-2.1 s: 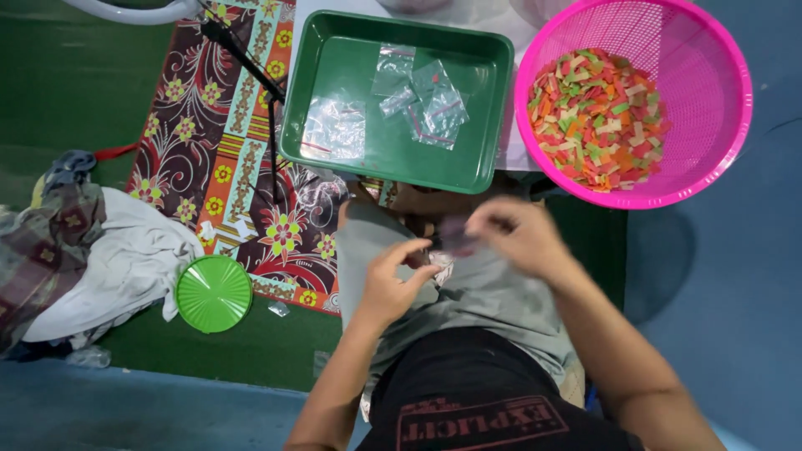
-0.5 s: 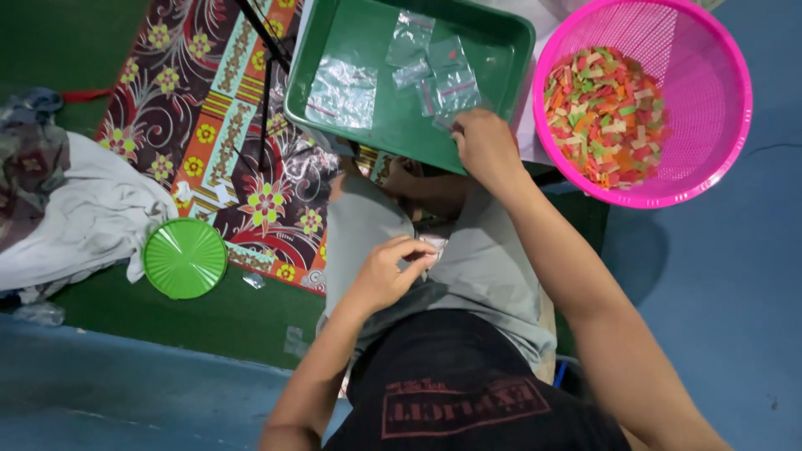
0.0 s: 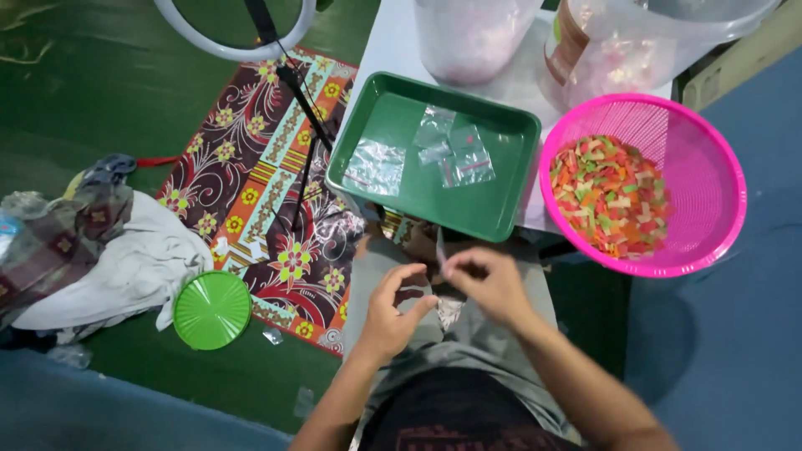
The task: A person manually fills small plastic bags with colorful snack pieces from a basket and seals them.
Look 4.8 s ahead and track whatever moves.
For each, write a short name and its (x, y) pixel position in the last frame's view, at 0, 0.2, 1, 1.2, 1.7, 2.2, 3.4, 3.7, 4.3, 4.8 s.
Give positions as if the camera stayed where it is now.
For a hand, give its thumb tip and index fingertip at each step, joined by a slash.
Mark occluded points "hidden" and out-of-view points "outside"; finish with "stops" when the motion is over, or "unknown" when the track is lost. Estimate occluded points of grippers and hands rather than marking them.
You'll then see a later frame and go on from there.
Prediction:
small clear zip bag: (441, 253) (446, 272) (452, 282) (447, 283) (440, 289) (436, 285) (433, 299) (436, 305) (435, 299) (436, 285)
red snack piece: hidden hidden hidden hidden hidden hidden hidden hidden (598, 202) (461, 275)
left hand: (439, 296)/(425, 267) (447, 293)/(448, 280) (436, 291)/(438, 283) (438, 297)/(437, 288) (438, 302)/(438, 298) (438, 302)/(439, 307) (429, 308)/(431, 305) (426, 309)/(427, 305) (430, 307)/(431, 304) (444, 292)/(440, 281)
right hand: (449, 278)/(447, 270) (441, 304)/(440, 294) (459, 283)/(469, 270) (442, 298)/(452, 289) (444, 294)/(449, 290) (453, 296)/(453, 292) (580, 225)/(585, 219) (600, 216)/(600, 200) (603, 202)/(603, 193) (464, 279)/(465, 264)

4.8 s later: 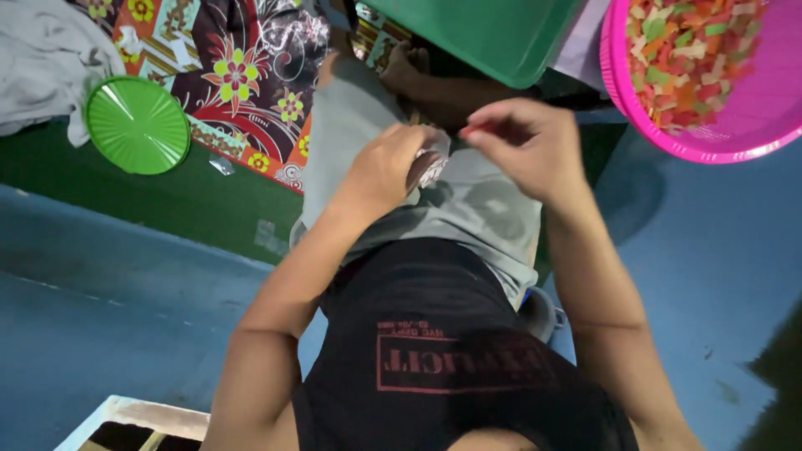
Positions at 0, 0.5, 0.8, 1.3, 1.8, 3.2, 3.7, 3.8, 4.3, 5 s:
small clear zip bag: outside outside outside outside outside outside outside outside outside (456, 172)
red snack piece: (466, 132) (447, 134) (444, 140) hidden hidden hidden hidden hidden hidden hidden
left hand: (440, 153)/(436, 138) (436, 155)/(430, 141) (438, 151)/(435, 141) (441, 151)/(437, 143) (435, 158)/(441, 139) (435, 181)/(437, 164) (433, 181)/(434, 167) (432, 184)/(433, 169) (428, 184)/(427, 171) (429, 168)/(432, 151)
right hand: (469, 138)/(475, 118) (457, 138)/(443, 120) (468, 137)/(455, 119) (449, 157)/(454, 133) (451, 160)/(452, 154) unknown

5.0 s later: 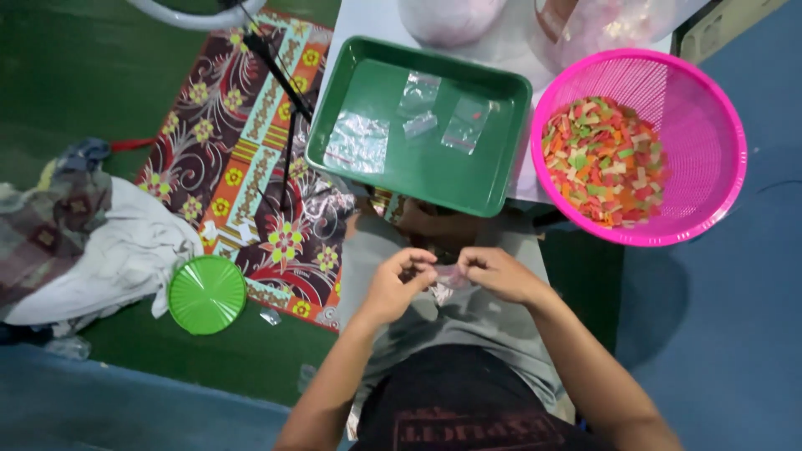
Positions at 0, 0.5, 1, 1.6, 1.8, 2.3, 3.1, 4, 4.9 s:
small clear zip bag: (450, 274) (437, 254) (432, 259) (443, 283) (445, 284) (441, 285) (437, 280) (439, 276) (436, 182)
orange snack piece: hidden hidden hidden hidden hidden hidden hidden (593, 161) (448, 175)
left hand: (433, 275)/(433, 261) (427, 270)/(428, 265) (432, 273)/(430, 275) (428, 294)/(432, 295) (434, 289)/(437, 288) (437, 288)/(432, 287) (429, 283)/(431, 277) (427, 280)/(427, 273) (442, 197)/(433, 176)
right hand: (467, 274)/(464, 279) (451, 269)/(459, 263) (446, 270)/(446, 271) (462, 285)/(475, 287) (472, 260)/(474, 253) (552, 200)/(562, 197) (585, 185)/(589, 179) (598, 164)/(597, 148) (457, 182)/(452, 157)

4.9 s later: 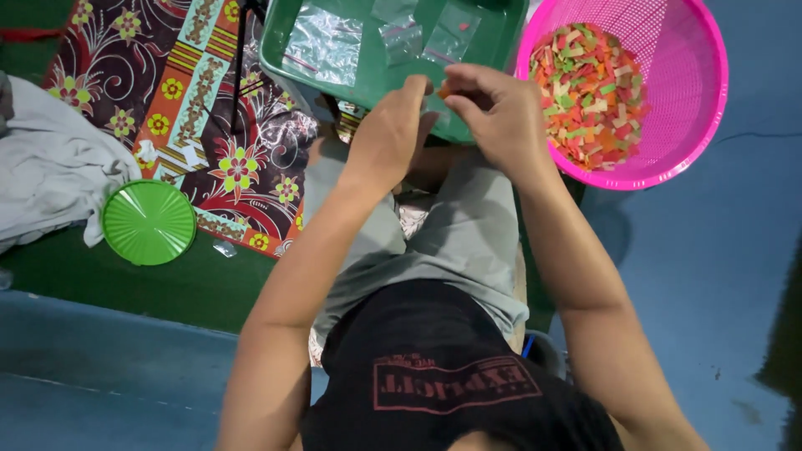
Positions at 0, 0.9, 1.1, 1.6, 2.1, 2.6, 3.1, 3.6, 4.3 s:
small clear zip bag: (429, 98) (429, 105) (429, 104) (440, 108) (440, 112) (443, 112) (441, 110) (442, 104) (442, 114)
small pale snack piece: hidden hidden hidden (496, 102) (447, 102) hidden hidden hidden hidden
left hand: (433, 119)/(425, 90) (423, 119)/(418, 96) (422, 119)/(417, 97) (432, 121)/(429, 99) (432, 127)/(428, 103) (430, 123)/(431, 109) (431, 122)/(433, 114) (432, 125)/(439, 112) (423, 115)/(437, 106)
right hand: (454, 100)/(451, 67) (541, 115)/(546, 98) (546, 107)/(551, 96) (506, 98)/(517, 81) (456, 106)/(456, 77) (459, 120)/(459, 94) (459, 126)/(458, 96) (453, 128)/(459, 91) (446, 126)/(453, 106)

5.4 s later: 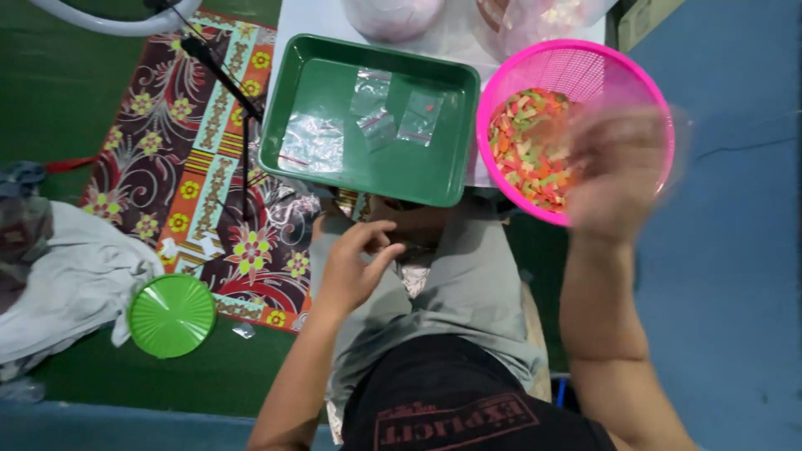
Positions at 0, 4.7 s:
small clear zip bag with red crumb: (420, 118) (399, 233)
left hand: (401, 250)/(393, 227) (394, 259)/(391, 254)

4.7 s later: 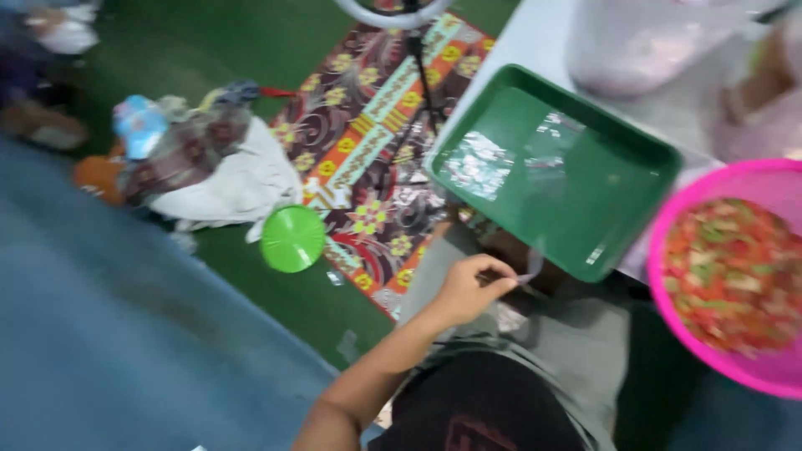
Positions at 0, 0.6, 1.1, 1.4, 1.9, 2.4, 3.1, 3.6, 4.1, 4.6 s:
small clear zip bag with red crumb: (531, 264) (545, 269) (538, 280) (544, 279) (554, 276) (537, 270) (552, 223) (571, 226) (569, 230) (562, 226)
green snack piece: hidden hidden hidden hidden hidden hidden (716, 266) (605, 231) (575, 225) hidden
left hand: (513, 285)/(512, 279) (535, 299)/(531, 291) (522, 287)/(520, 282) (528, 293)/(533, 295) (550, 281)/(550, 277) (532, 273)/(532, 267) (541, 232)/(546, 226) (557, 233)/(567, 211) (559, 236)/(567, 217) (556, 231)/(556, 225)

